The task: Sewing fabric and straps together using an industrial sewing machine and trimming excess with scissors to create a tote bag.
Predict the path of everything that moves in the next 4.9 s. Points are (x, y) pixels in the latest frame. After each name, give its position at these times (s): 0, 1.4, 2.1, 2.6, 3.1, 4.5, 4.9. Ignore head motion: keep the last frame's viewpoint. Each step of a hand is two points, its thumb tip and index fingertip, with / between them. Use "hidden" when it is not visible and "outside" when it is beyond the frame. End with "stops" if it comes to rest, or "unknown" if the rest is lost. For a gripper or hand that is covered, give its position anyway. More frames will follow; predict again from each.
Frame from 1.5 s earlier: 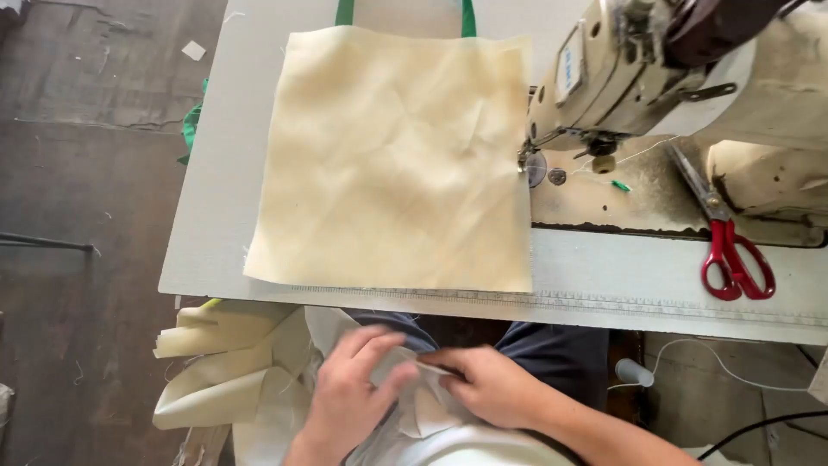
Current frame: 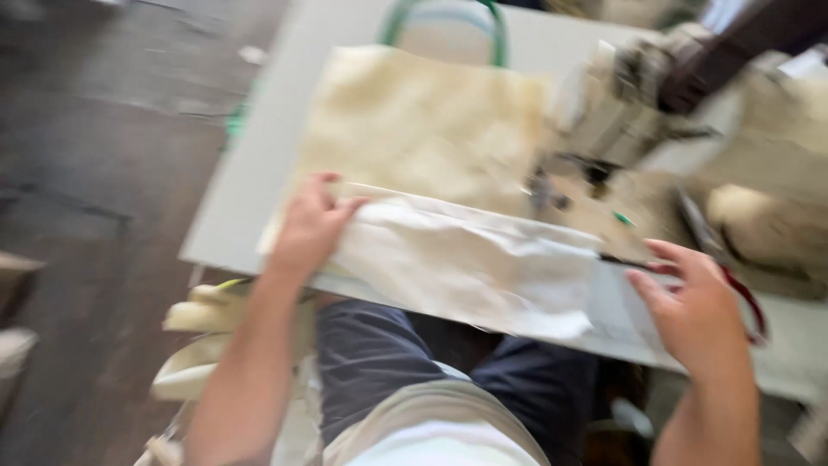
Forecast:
white hemmed fabric strip: (466, 263) (470, 276) (447, 260) (404, 215) (396, 221) (402, 218) (398, 225)
left hand: (361, 199)/(339, 179) (367, 265)/(371, 226) (318, 222)/(304, 240) (298, 167)/(299, 174) (304, 185)/(283, 168) (505, 198)/(501, 191) (505, 205)/(495, 205)
right hand: (633, 276)/(648, 245) (469, 268)/(466, 250) (653, 318)/(637, 318) (535, 282)/(535, 253) (575, 281)/(597, 245) (532, 292)/(531, 291) (533, 299)/(531, 299)

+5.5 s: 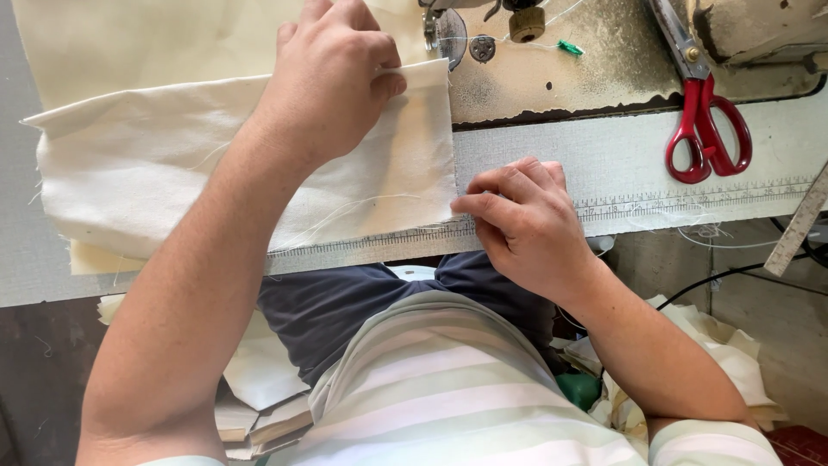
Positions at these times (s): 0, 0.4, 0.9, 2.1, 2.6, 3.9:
cream tote bag panel with green strap: (207, 41) (207, 41) (207, 41) (207, 41) outside outside
white hemmed fabric strip: (246, 162) (243, 159) (240, 163) (247, 158) (238, 144) (225, 119)
left hand: (399, 79)/(392, 79) (400, 74)/(390, 73) (397, 70)/(392, 65) (422, 115)/(437, 80) (434, 141)/(428, 72) (437, 150)/(421, 51)
right hand: (481, 206)/(456, 209) (483, 204)/(456, 213) (446, 197)/(447, 198) (449, 198)/(445, 174) (444, 189)/(442, 166) (437, 171)/(435, 135)

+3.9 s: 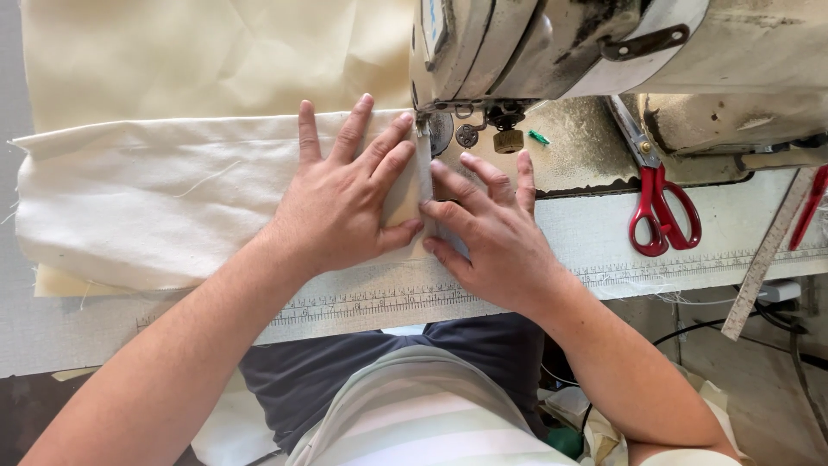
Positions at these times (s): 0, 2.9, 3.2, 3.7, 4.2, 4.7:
cream tote bag panel with green strap: (226, 71) outside outside (10, 267) (9, 274) outside
white hemmed fabric strip: (226, 197) (122, 86) (90, 271) (245, 308) (247, 306) (236, 306)
red-handled scissors: (651, 171) (651, 171) (651, 171) (649, 200) (395, 388) (287, 283)
left hand: (425, 226)/(412, 138) (317, 5)/outside (252, 138)/(157, 64) (289, 246)/(206, 184) (282, 263)/(184, 205) (284, 276)/(197, 233)

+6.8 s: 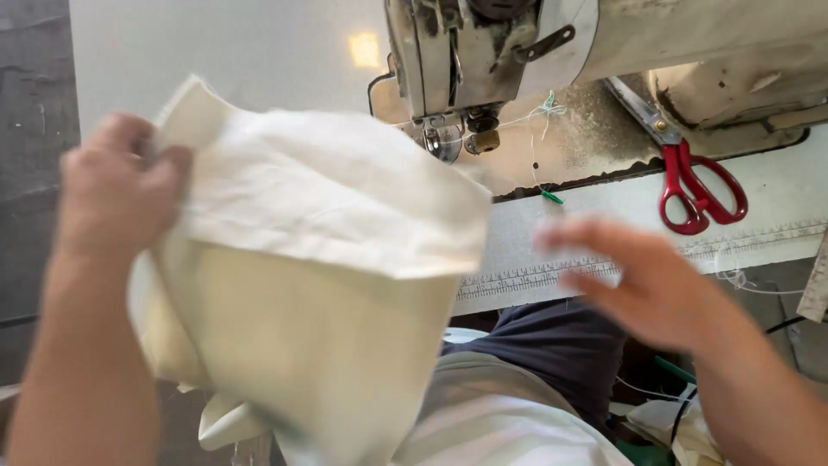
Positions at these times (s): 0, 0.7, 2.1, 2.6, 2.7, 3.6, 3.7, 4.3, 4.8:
cream tote bag panel with green strap: (310, 337) (352, 363) (343, 360) (343, 354) (342, 353) (338, 353) (341, 353) stops
white hemmed fabric strip: (330, 192) (331, 249) (319, 255) stops
left hand: (171, 152)/(152, 150) (291, 273)/(233, 233) (299, 258)/(260, 198) (300, 258)/(262, 197) (299, 259)/(262, 197) (303, 258)/(255, 194) (303, 259)/(255, 194) (304, 269)/(271, 202) (387, 222)/(327, 169)
right hand: (560, 275)/(535, 241) (451, 361)/(435, 350) (428, 237)/(452, 163) (437, 197)/(445, 146) (443, 190)/(445, 148) (452, 226)/(447, 202) (459, 208)/(453, 173) (464, 199)/(451, 198) (431, 247)/(440, 207)

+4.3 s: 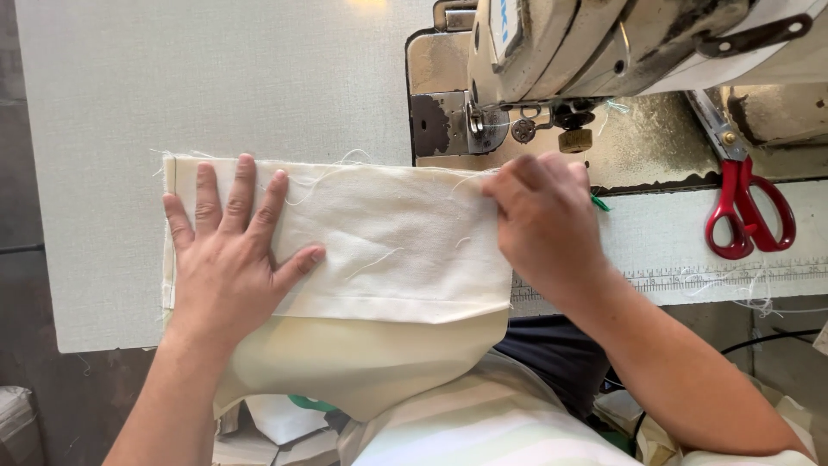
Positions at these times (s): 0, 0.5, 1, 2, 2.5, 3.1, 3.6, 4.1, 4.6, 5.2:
cream tote bag panel with green strap: (356, 356) (363, 359) (353, 360) (348, 364) (356, 362) (359, 357) (341, 320) (339, 327) stops
white hemmed fabric strip: (339, 242) (338, 244) (342, 245) (327, 244) (332, 244) (329, 241) (300, 212) (298, 213) (304, 211) (309, 198)
left hand: (318, 257)/(281, 173) (425, 216)/(356, 143) (336, 240)/(321, 183) (410, 248)/(404, 224) (451, 236)/(456, 216) (478, 261)/(470, 198) (453, 216)/(442, 153) (454, 221)/(448, 158) (473, 239)/(463, 166) (473, 239)/(462, 214)
right hand: (506, 195)/(494, 193) (465, 246)/(482, 203) (464, 246)/(484, 201) (434, 300)/(426, 255) (458, 284)/(454, 248) (477, 274)/(490, 217) (456, 228)/(462, 173) (455, 230)/(463, 174) (504, 166)/(519, 102) (577, 212)/(594, 161)

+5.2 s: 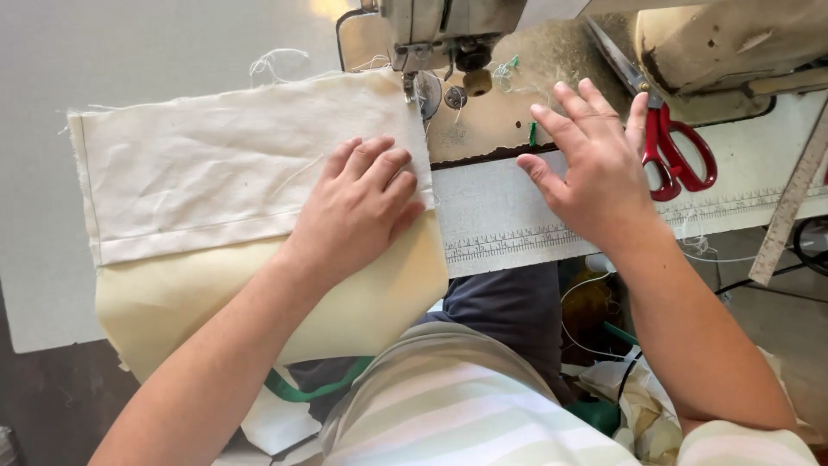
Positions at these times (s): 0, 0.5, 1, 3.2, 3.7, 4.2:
cream tote bag panel with green strap: (298, 298) (273, 289) (268, 291) (236, 147) (240, 157) (97, 189)
white hemmed fabric strip: (252, 168) (251, 167) (247, 168) (216, 11) (217, 15) (72, 49)
left hand: (419, 199)/(406, 176) (409, 212)/(402, 203) (417, 195)/(407, 184) (427, 101)/(392, 23) (423, 113)/(383, 40) (285, 143)/(244, 76)
right hand: (514, 165)/(524, 115) (429, 261)/(424, 245) (428, 262)/(422, 244) unknown

